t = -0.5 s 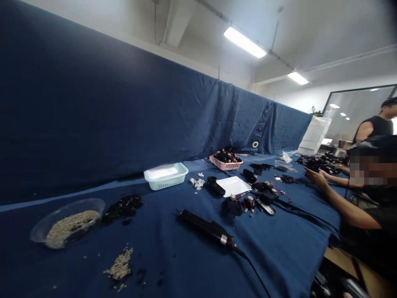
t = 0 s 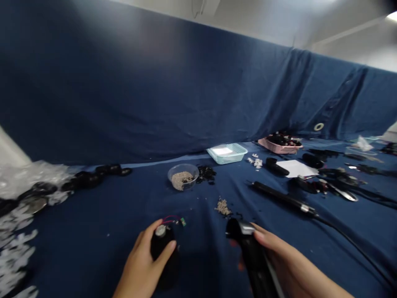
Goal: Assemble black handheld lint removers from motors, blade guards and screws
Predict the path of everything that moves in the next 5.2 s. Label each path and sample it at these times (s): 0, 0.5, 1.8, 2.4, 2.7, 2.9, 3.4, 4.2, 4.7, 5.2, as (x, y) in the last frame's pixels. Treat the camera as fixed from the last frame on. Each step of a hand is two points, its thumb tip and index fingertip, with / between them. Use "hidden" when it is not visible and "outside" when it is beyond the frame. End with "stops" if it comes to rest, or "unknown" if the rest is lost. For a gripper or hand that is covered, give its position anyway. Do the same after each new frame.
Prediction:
black lint remover housing shell: (253, 255) (205, 257) (209, 251) (199, 245) (201, 243) (201, 243) (201, 243) (180, 239) (175, 229) (172, 213)
small motor with wired circuit board: (161, 232) (159, 253) hidden hidden hidden hidden hidden hidden hidden hidden
left hand: (167, 244)/(160, 226) (159, 257)/(164, 247) (180, 229)/(185, 235) (175, 237)/(183, 244) (176, 238)/(184, 248) (177, 238)/(185, 247) (176, 230)/(187, 237) (166, 237)/(177, 238) (154, 240)/(169, 232) (155, 237)/(165, 233)
right hand: (255, 229)/(237, 230) (201, 230)/(198, 230) (211, 223)/(201, 214) (187, 246)/(181, 239) (187, 250)/(184, 245) (187, 253)/(185, 245) (210, 227)/(205, 211) (187, 240)/(184, 219) (180, 226)/(177, 218) (182, 218)/(174, 207)

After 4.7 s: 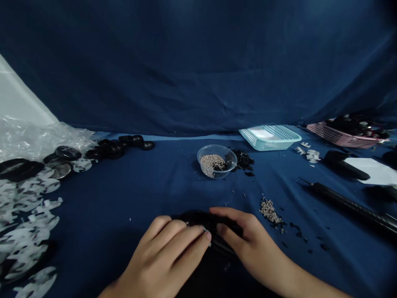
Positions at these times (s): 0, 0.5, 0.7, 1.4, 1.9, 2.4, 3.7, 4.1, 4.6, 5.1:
black lint remover housing shell: (214, 232) (215, 215) (206, 223) (221, 224) (213, 236) (210, 236) (208, 237) (207, 241) (208, 242) (210, 243)
left hand: (188, 249)/(210, 240) (190, 246)/(204, 241) (189, 253)/(203, 244) (196, 267)/(211, 242) (196, 263)/(210, 245) outside/(210, 255) (197, 256)/(207, 243) (195, 255)/(205, 246) (197, 255)/(206, 246) (199, 254)/(207, 244)
right hand: (219, 226)/(212, 212) (226, 222)/(215, 203) (220, 226)/(210, 209) (229, 213)/(222, 204) (224, 244)/(216, 222) (225, 248)/(216, 223) (213, 243)/(206, 228) (213, 249)/(205, 230) (217, 251)/(207, 231) (216, 248)/(208, 232)

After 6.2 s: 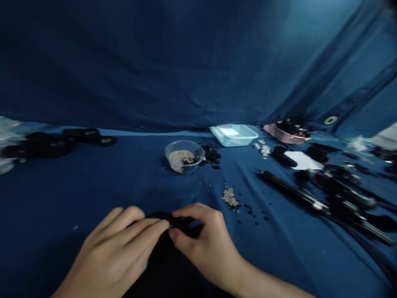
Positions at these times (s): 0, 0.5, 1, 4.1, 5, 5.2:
black lint remover housing shell: (171, 223) (187, 218) (185, 220) (173, 221) stops
right hand: (176, 232)/(172, 216) (182, 226)/(180, 212) (186, 226)/(180, 208) (215, 209)/(208, 189) (182, 224)/(172, 215) (183, 225)/(173, 215)

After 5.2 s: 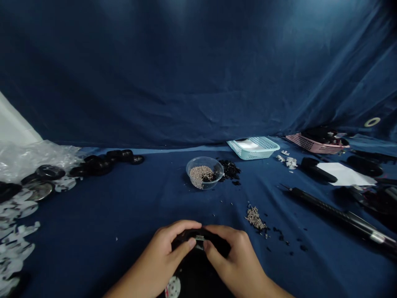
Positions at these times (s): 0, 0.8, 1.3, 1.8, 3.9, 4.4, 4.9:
small motor with wired circuit board: (174, 286) (176, 293) (177, 295) outside hidden hidden outside
black lint remover body with round head: (242, 139) (242, 139) (242, 139) (242, 139) (238, 136) (239, 139) (254, 126)
right hand: (208, 245)/(197, 233) (207, 238)/(204, 241) (208, 235)/(204, 235) (208, 238)/(203, 234) (242, 135)/(245, 132) (239, 137)/(242, 134) (256, 122)/(258, 117)

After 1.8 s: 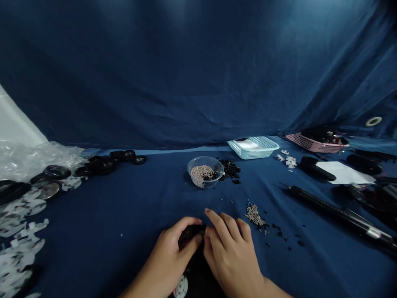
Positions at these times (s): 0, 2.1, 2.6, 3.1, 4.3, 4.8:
black lint remover housing shell: (197, 233) hidden hidden (206, 236) stops
small motor with wired circuit board: (181, 287) hidden hidden outside stops
black lint remover body with round head: (242, 139) (238, 135) (240, 139) (253, 126) (139, 228) (182, 233)
right hand: (209, 233)/(204, 230) (242, 134)/(244, 132) (239, 137)/(242, 134) (255, 122)/(257, 117) (242, 221)/(245, 216) (244, 219)/(249, 219)

